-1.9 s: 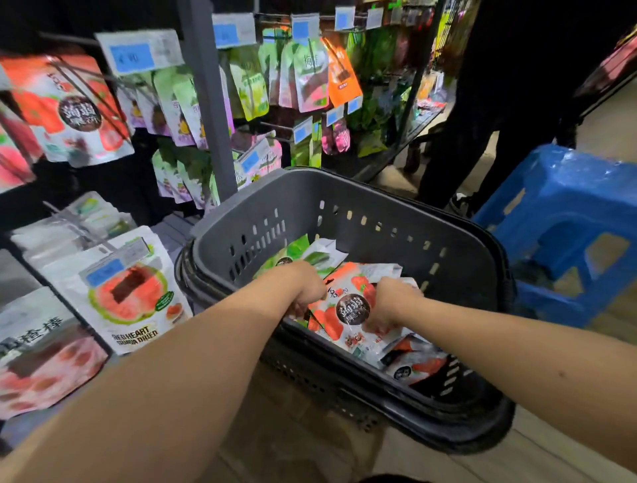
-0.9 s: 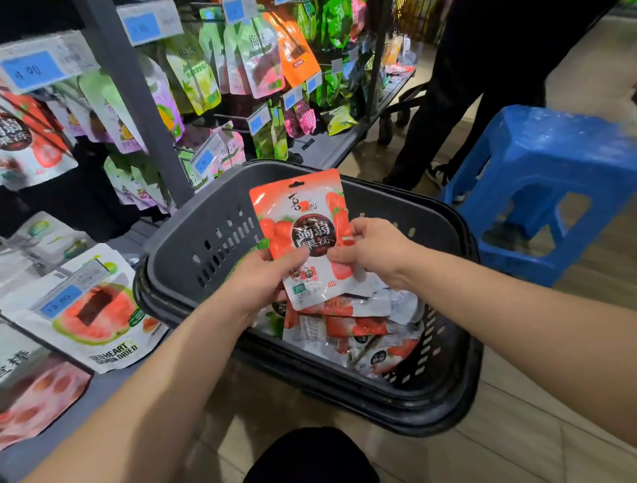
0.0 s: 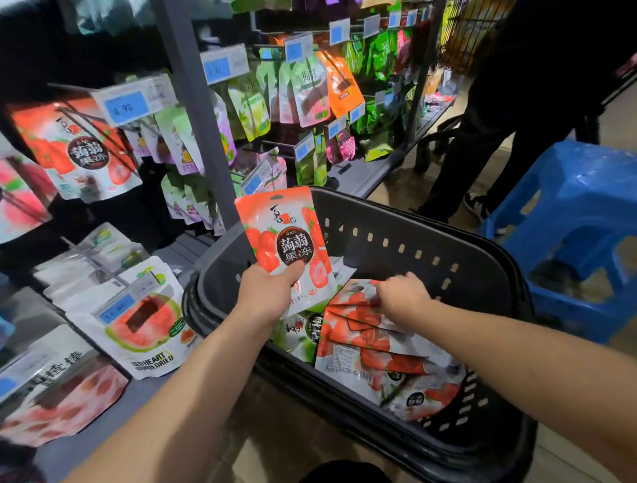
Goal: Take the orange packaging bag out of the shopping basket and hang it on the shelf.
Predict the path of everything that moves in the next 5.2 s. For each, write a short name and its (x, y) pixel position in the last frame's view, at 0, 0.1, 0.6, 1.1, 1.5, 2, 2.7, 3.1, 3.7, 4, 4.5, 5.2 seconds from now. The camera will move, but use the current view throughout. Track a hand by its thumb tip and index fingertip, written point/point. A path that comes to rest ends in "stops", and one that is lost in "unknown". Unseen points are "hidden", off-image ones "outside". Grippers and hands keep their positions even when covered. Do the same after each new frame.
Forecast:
orange strawberry jelly pouch: (290, 248) (289, 249) (279, 249) (266, 240) (239, 234) (219, 224) (33, 309) outside outside hidden hidden hidden
orange strawberry jelly pouch: (366, 297) (369, 297) (387, 249) (325, 249) (298, 249) (277, 244) (154, 303) outside outside (68, 273) (74, 251) (77, 242)
orange strawberry jelly pouch: hidden hidden (378, 313) (378, 313) (378, 313) (370, 311) (308, 306) (69, 394) (67, 307) (134, 206) (157, 183) (145, 181)
left hand: (303, 260)/(300, 272) (302, 261)/(299, 274) (294, 262)/(293, 261) (312, 242)/(315, 250) (298, 246)/(286, 248) (274, 244)/(271, 252) (139, 302)/(136, 323) outside (20, 329)/(20, 332) (66, 266)/(58, 293) (66, 247)/(59, 254) (72, 238)/(65, 242)
right hand: (383, 298)/(386, 301) (392, 294)/(392, 298) (425, 255)/(415, 255) (356, 269)/(350, 266) (379, 294)/(384, 288) (381, 320)/(383, 319) (330, 256)/(327, 255) (183, 305)/(173, 306) (94, 277)/(123, 268) (158, 189)/(171, 202) (167, 173)/(175, 180) (158, 170)/(159, 173)

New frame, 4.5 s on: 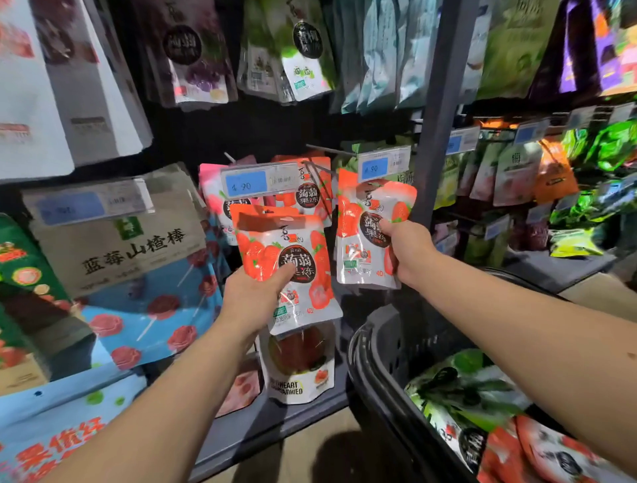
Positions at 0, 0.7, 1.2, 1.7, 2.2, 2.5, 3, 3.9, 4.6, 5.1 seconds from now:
orange strawberry jelly pouch: hidden hidden hidden hidden hidden hidden hidden (280, 256) (291, 265) (287, 267)
orange strawberry jelly pouch: (293, 270) (296, 262) (290, 256) (284, 248) (280, 241) (280, 236) (285, 232) (329, 262) (373, 236) (354, 229)
orange strawberry jelly pouch: (372, 232) (356, 226) (349, 219) (324, 203) (314, 194) (311, 190) (310, 189) (315, 180) stops
left hand: (290, 265)/(283, 269) (293, 259)/(286, 260) (286, 256)/(280, 257) (280, 250)/(274, 250) (276, 242)/(269, 246) (277, 241)/(271, 238) (280, 241)/(275, 234) (298, 252)/(302, 263) (288, 255)/(293, 273) (283, 260)/(288, 277)
right hand: (374, 224)/(375, 232) (361, 219)/(360, 222) (359, 236)/(357, 234) (335, 215)/(334, 218) (308, 211)/(321, 210) (309, 209)/(317, 207) (306, 208)/(321, 207) (342, 255)/(341, 249) (390, 226)/(391, 225) (373, 222)/(371, 218)

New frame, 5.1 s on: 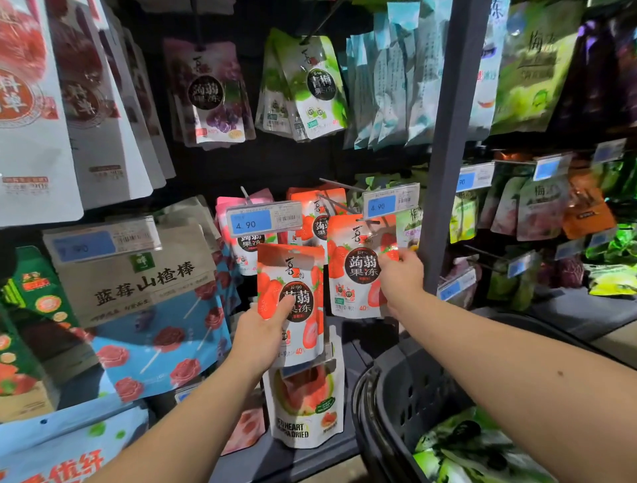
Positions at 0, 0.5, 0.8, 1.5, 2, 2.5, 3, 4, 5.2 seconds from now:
orange strawberry jelly pouch: (293, 303) (297, 282) (299, 275) (296, 275) (295, 272) (312, 283) (366, 282) (373, 272) (331, 236)
orange strawberry jelly pouch: (362, 266) (346, 252) (336, 238) (330, 233) (326, 228) (330, 216) (330, 216) (330, 216) hidden
left hand: (289, 296)/(293, 313) (295, 275)/(293, 300) (297, 270)/(298, 282) (294, 267)/(298, 274) (292, 265)/(296, 272) (313, 276)/(315, 296) (358, 285)/(355, 288) (350, 271)/(354, 282) (312, 244)/(313, 245)
right hand: (383, 258)/(382, 254) (377, 247)/(373, 246) (356, 233)/(354, 233) (337, 241)/(347, 238) (335, 235)/(347, 233) (344, 267)/(338, 268) (382, 275)/(389, 263) (391, 267)/(397, 257) (341, 233)/(347, 234)

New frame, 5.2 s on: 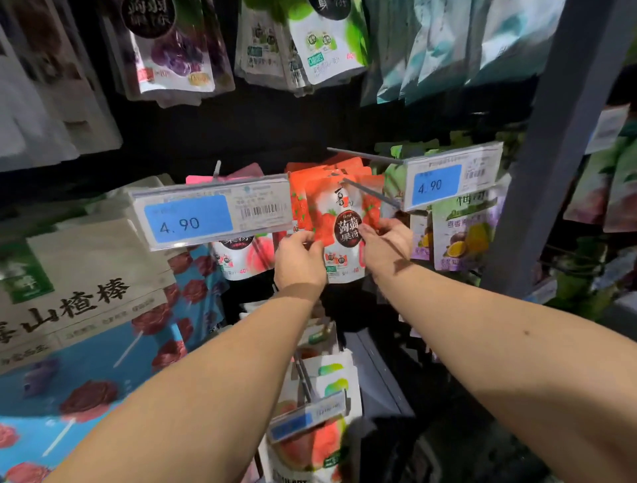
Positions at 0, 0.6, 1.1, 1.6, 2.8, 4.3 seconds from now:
left hand: (316, 240)/(318, 240) (318, 258)/(316, 241) (400, 371)/(408, 354) outside outside outside
right hand: (357, 224)/(365, 225) (373, 235)/(392, 229) (423, 347)/(413, 333) outside outside outside

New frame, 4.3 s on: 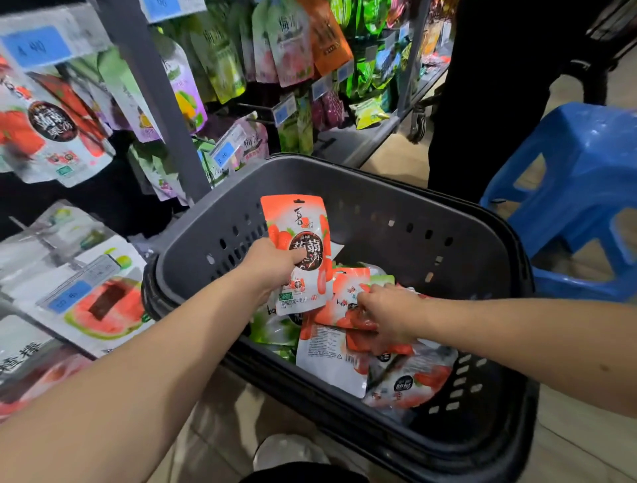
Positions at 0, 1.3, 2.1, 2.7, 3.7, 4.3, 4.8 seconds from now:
orange strawberry jelly pouch: (302, 253) (254, 223) (249, 230) (198, 212) outside outside outside
orange strawberry jelly pouch: (353, 300) (308, 239) (296, 246) (259, 226) outside (46, 232) (52, 224)
orange strawberry jelly pouch: hidden (378, 330) (380, 319) (368, 246) (32, 298) (73, 178) (84, 151)
left hand: (303, 251)/(300, 255) (308, 228)/(300, 251) (291, 235)/(283, 250) (253, 214)/(244, 228) outside (4, 216)/(6, 243) (5, 207)/(10, 220)
right hand: (372, 348)/(372, 311) (327, 243)/(323, 238) (403, 331)/(401, 311) (397, 260)/(380, 250) (90, 269)/(94, 263) (108, 164)/(109, 166) (116, 142)/(113, 141)

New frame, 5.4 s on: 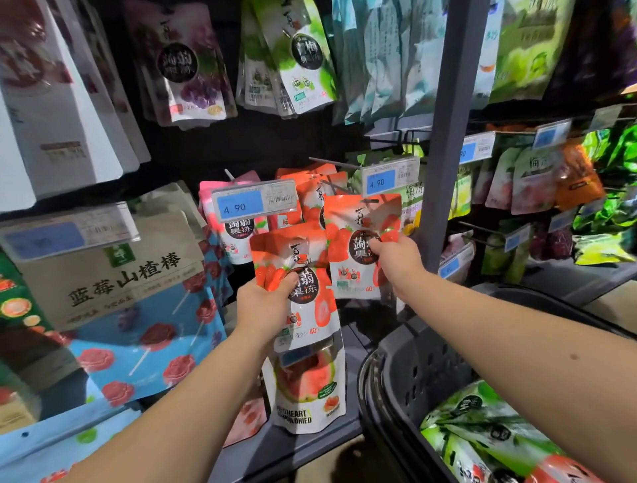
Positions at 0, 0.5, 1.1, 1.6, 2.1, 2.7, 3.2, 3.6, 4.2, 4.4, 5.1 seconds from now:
orange strawberry jelly pouch: hidden hidden hidden hidden hidden hidden (307, 300) (317, 300) (307, 293) (302, 293) (295, 292)
orange strawberry jelly pouch: (298, 286) (289, 276) (291, 271) (287, 273) (284, 273) (314, 279) (365, 278) (387, 261) (374, 254) (365, 254) (364, 251)
orange strawberry jelly pouch: (362, 246) (332, 221) (323, 211) (326, 211) (322, 211) (325, 194) stops
left hand: (292, 272)/(290, 282) (284, 265)/(283, 272) (286, 258)/(286, 259) (282, 259)/(281, 268) (277, 259)/(277, 260) (315, 259)/(310, 273) (323, 275)/(319, 281) (322, 270)/(306, 269) (312, 268)/(305, 275) (306, 268)/(301, 272) (295, 271)/(291, 285)
right hand: (370, 240)/(372, 237) (339, 224)/(352, 229) (331, 213)/(346, 216) (319, 248)/(336, 220) (313, 246)/(339, 217) (324, 263)/(334, 269) (386, 256)/(397, 256) (407, 243)/(416, 243) (392, 242)/(399, 244) (388, 240)/(394, 242) (383, 241)/(389, 242)

